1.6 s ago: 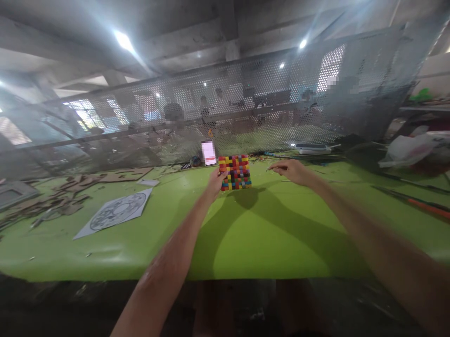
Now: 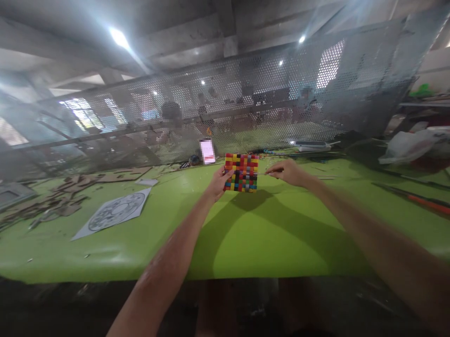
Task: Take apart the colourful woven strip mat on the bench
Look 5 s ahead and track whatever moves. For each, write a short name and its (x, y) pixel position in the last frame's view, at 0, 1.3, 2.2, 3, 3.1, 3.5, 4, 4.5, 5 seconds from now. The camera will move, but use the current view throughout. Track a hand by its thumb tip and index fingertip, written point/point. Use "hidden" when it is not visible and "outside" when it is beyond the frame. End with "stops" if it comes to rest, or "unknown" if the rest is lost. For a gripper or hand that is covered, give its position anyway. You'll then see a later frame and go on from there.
thin wooden stick: (257, 174) (257, 174) (251, 172) (253, 175) (252, 175) (247, 174) (246, 173) (246, 174) (242, 173)
left hand: (237, 169)/(236, 166) (241, 174)/(237, 169) (237, 171)/(234, 168) (246, 175)/(245, 173) (246, 175)/(246, 174) (238, 172)/(238, 171) (239, 172)/(239, 170) (244, 174)/(243, 172) (238, 172)/(239, 171)
right hand: (267, 175)/(263, 176) (261, 179)/(263, 174) (265, 173)/(266, 176) (259, 177)/(259, 179) (258, 177)/(260, 181) (266, 175)/(266, 178) (263, 175)/(263, 178) (258, 177)/(261, 177) (267, 176)/(265, 179)

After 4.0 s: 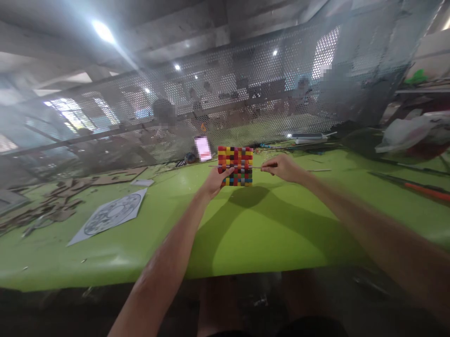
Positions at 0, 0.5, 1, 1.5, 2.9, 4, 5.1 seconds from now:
colourful woven strip mat: (236, 166) (240, 168) (234, 167) (238, 167) (232, 164) (240, 166) (245, 168)
thin wooden stick: (243, 168) (243, 169) (239, 168) (238, 169) (247, 165) (258, 165) (269, 169)
left hand: (235, 167)/(236, 166) (241, 169)/(240, 168) (235, 168)/(236, 166) (240, 171)/(240, 168) (231, 164)/(232, 163) (239, 168)/(240, 167) (245, 170)/(245, 169)

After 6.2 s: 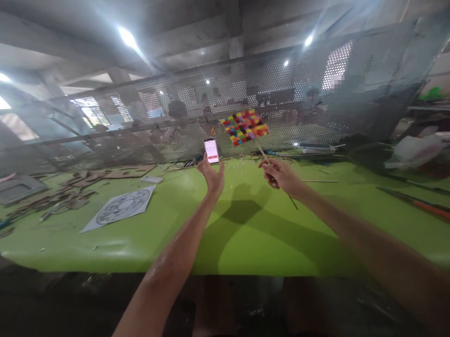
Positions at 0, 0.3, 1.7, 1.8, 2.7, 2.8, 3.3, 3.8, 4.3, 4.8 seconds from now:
colourful woven strip mat: (245, 126) (254, 111) (229, 149) (236, 133) (235, 155) (233, 139) (242, 151) (250, 169) (247, 159) (248, 148)
thin wooden stick: (270, 164) (271, 145) (263, 159) (262, 159) (266, 158) (262, 159) (271, 162) (274, 172) (273, 165) (273, 161)
right hand: (261, 167)/(259, 170) (266, 156)/(265, 166) (267, 162)/(271, 168) (266, 163)/(271, 169) (272, 161)/(275, 162) (270, 166)/(273, 164) (272, 163)/(280, 168) (277, 169)/(280, 174) stops

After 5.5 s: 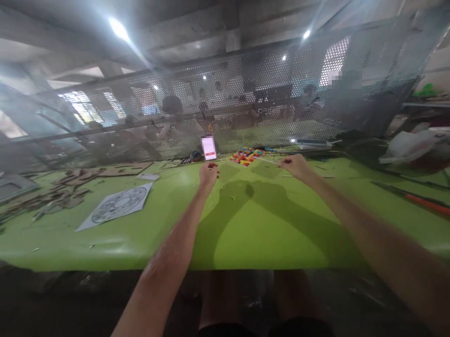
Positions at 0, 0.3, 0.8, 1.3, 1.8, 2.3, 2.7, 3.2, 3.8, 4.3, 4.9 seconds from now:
colourful woven strip mat: (246, 156) (246, 165) (238, 161) (234, 169) (227, 158) (211, 193) (258, 147) (231, 176) (225, 177) (228, 177) (282, 111)
thin wooden stick: (271, 163) (269, 168) (263, 172) (257, 173) (257, 166) (246, 190) (278, 160) (261, 179) (256, 179) (259, 181) (301, 141)
left hand: (215, 168)/(216, 167) (208, 167)/(209, 166) (210, 167)/(212, 166) (211, 161)/(213, 161) (200, 155)/(203, 154) (145, 152)/(145, 149) (165, 153)/(165, 151) (161, 154)/(159, 151) (164, 151)/(162, 149) (175, 150)/(175, 148) (255, 197)/(255, 181)
right hand: (278, 166)/(279, 171) (276, 170)/(276, 174) (271, 174)/(271, 179) (262, 173)/(262, 178) (261, 169)/(263, 174) (253, 189)/(255, 193) (281, 161)/(281, 164) (268, 180)/(268, 183) (265, 181)/(266, 185) (270, 180)/(272, 185) (303, 145)/(304, 150)

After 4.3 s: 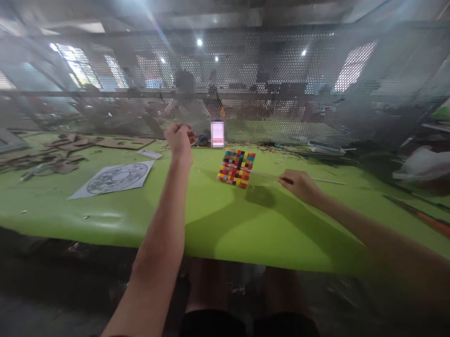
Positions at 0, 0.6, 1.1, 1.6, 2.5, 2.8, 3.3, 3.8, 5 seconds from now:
colourful woven strip mat: (236, 168) (307, 107) (306, 120) (247, 139) (240, 167) (243, 168) (236, 165) (240, 169) (254, 174)
thin wooden stick: (269, 177) (320, 143) (320, 147) (276, 161) (266, 171) (272, 169) (273, 168) (280, 167) (249, 188)
left hand: (187, 130)/(187, 127) (262, 193)/(264, 176) (262, 152)/(266, 147) unknown
right hand: (280, 179)/(280, 183) (322, 148)/(321, 153) (325, 152)/(321, 160) (285, 167)/(284, 173) (272, 172)/(267, 173) (283, 170)/(277, 172) (286, 169)/(282, 172) (283, 166)/(283, 170) (259, 180)/(269, 187)

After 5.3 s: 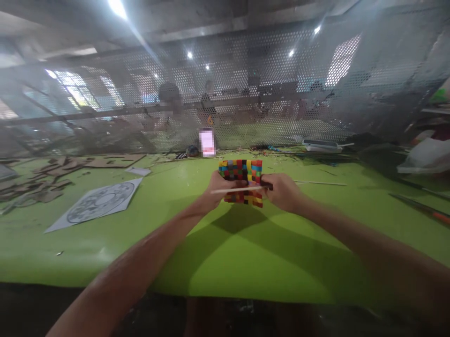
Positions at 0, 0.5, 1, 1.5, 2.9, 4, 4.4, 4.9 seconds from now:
colourful woven strip mat: (242, 182) (238, 184) (235, 182) (236, 183) (245, 193) (240, 187) (240, 180) (240, 179)
thin wooden stick: (247, 189) (341, 139) (330, 140) (326, 141) (283, 181) (298, 154) (305, 133) (300, 149)
left hand: (249, 182)/(245, 174) (232, 161)/(233, 168) (225, 161)/(229, 166) (225, 165)/(230, 170) (239, 170)/(238, 169) (230, 167)/(230, 163) (228, 164)/(227, 161) (227, 163)/(227, 160)
right hand: (255, 186)/(261, 191) (331, 123)/(306, 143) (295, 141)/(301, 142) (294, 149)/(299, 147) (260, 180)/(276, 184) (288, 140)/(289, 159) (292, 136)/(287, 156) (293, 135)/(300, 149)

